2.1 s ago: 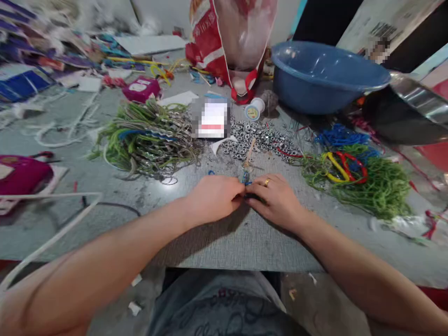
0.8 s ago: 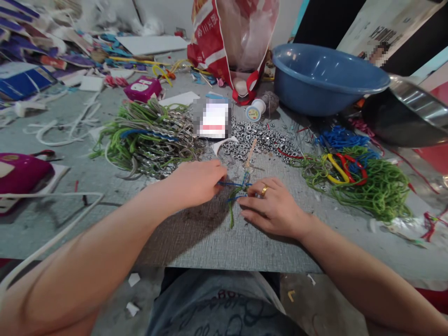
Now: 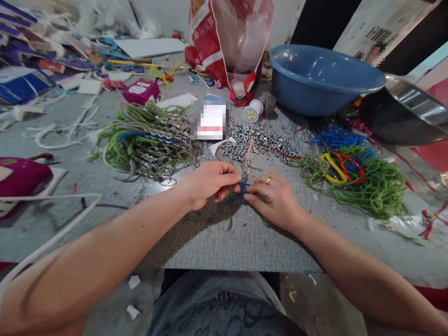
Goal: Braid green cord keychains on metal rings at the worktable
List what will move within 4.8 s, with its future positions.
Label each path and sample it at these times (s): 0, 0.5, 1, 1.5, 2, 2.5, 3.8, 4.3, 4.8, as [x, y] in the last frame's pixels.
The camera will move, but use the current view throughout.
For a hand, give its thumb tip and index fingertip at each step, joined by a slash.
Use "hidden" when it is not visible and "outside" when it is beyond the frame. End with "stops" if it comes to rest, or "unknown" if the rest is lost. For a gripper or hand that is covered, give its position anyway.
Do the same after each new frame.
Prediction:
left hand: [240, 176]/[238, 182] [245, 194]/[255, 184] [246, 188]/[245, 194] [244, 189]/[243, 196] [236, 192]/[234, 198] [236, 194]/[237, 199] [238, 200]/[238, 198] [232, 199]/[230, 194] [220, 196]/[220, 202]
right hand: [244, 195]/[245, 194] [254, 190]/[252, 195] [250, 183]/[257, 201] [250, 190]/[252, 199] [247, 200]/[245, 196] [242, 200]/[242, 196] [248, 197]/[249, 203] [253, 197]/[253, 203] [257, 197]/[256, 203]

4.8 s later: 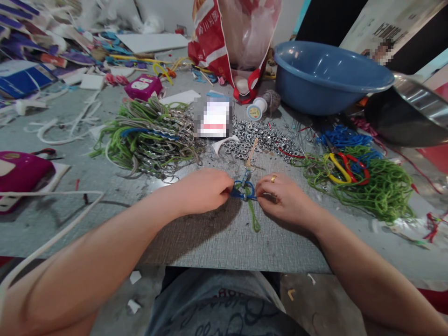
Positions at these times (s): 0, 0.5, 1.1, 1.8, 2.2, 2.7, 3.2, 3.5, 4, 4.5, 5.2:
left hand: [223, 194]/[222, 200] [219, 191]/[222, 197] [232, 199]/[234, 205] [234, 195]/[236, 201] [235, 196]/[237, 201] [223, 188]/[222, 193] [229, 188]/[240, 189] [243, 200]/[244, 196] [239, 200]/[244, 198] stops
right hand: [260, 196]/[259, 202] [266, 192]/[264, 194] [230, 234]/[220, 210] [236, 220]/[227, 211] [234, 222]/[230, 208] [242, 224]/[244, 221] [250, 215]/[245, 214] [255, 212]/[248, 212] [254, 211]/[257, 215] [252, 189]/[249, 191] [247, 198]/[245, 199]

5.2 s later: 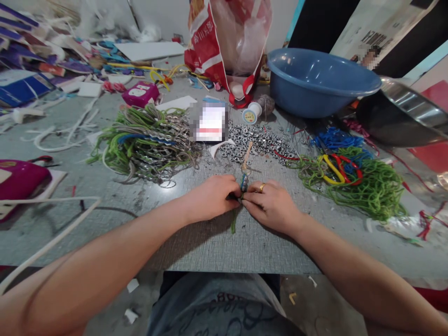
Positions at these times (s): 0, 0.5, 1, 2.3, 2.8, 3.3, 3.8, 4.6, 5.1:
left hand: [236, 202]/[238, 201] [235, 199]/[237, 199] [236, 199]/[238, 198] [240, 203]/[241, 198] [238, 209]/[250, 211] [231, 216]/[249, 225] [228, 204]/[245, 211] [234, 195]/[242, 201] [244, 193]/[240, 198]
right hand: [243, 201]/[242, 202] [244, 198]/[243, 203] [246, 196]/[244, 201] [250, 203]/[246, 186] [252, 194]/[247, 196] [252, 186]/[249, 189] [251, 193]/[245, 192] [240, 213]/[238, 218] [252, 188]/[248, 179]

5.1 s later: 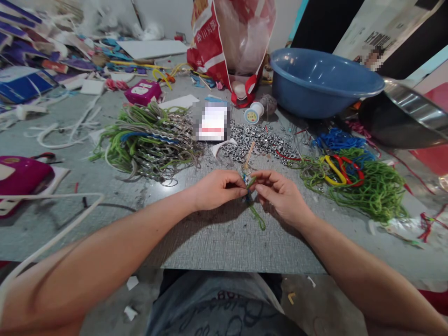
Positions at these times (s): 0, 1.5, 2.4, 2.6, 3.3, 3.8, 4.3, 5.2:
left hand: [246, 192]/[242, 197] [244, 186]/[243, 190] [240, 205]/[242, 205] [238, 199]/[243, 203] [238, 198]/[243, 201] [244, 203]/[245, 188] [246, 210]/[239, 183] [240, 193]/[252, 178]
right hand: [254, 188]/[250, 178] [247, 196]/[250, 195] [247, 203]/[248, 200] [248, 202]/[248, 199] [243, 224]/[246, 228] [251, 202]/[246, 189] [247, 201]/[251, 177] [251, 201]/[253, 179]

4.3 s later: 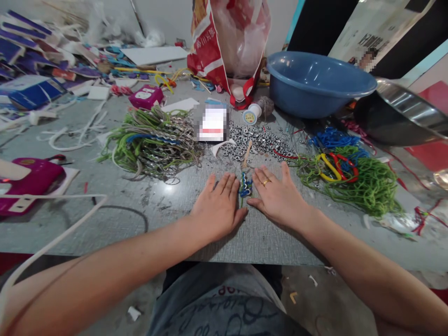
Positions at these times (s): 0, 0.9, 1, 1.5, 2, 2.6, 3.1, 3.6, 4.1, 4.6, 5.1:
left hand: [246, 206]/[238, 181] [239, 190]/[250, 176] [238, 190]/[252, 179] [235, 192]/[241, 189] [231, 193]/[234, 193] [226, 194]/[231, 192] [222, 202]/[241, 210] [214, 201]/[237, 207] [224, 194]/[230, 191] [243, 203]/[238, 198] [237, 191]/[236, 190]
right hand: [246, 198]/[250, 175] [250, 198]/[252, 176] [257, 191]/[249, 177] [259, 186]/[249, 182] [258, 189]/[259, 193] [265, 192]/[261, 195] [261, 207]/[243, 205] [275, 198]/[262, 189] [265, 194]/[264, 192] [257, 216]/[263, 221] [256, 191]/[251, 189]

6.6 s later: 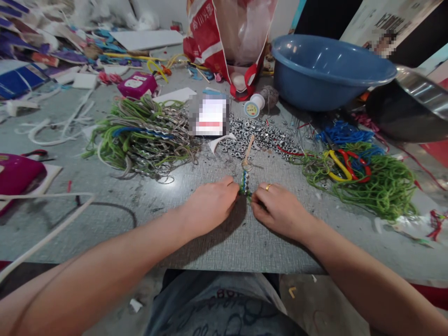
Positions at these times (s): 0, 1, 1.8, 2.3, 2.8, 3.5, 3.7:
left hand: [233, 196]/[231, 199] [236, 213]/[233, 217] [228, 198]/[233, 196] [229, 198]/[233, 195] [240, 202]/[233, 200] [232, 208]/[227, 213] [232, 209]/[226, 215]
right hand: [253, 201]/[255, 207] [254, 210]/[257, 214] [256, 197]/[250, 194] [260, 203]/[262, 208] [253, 199]/[252, 197] [260, 207]/[264, 213] [261, 209]/[264, 214]

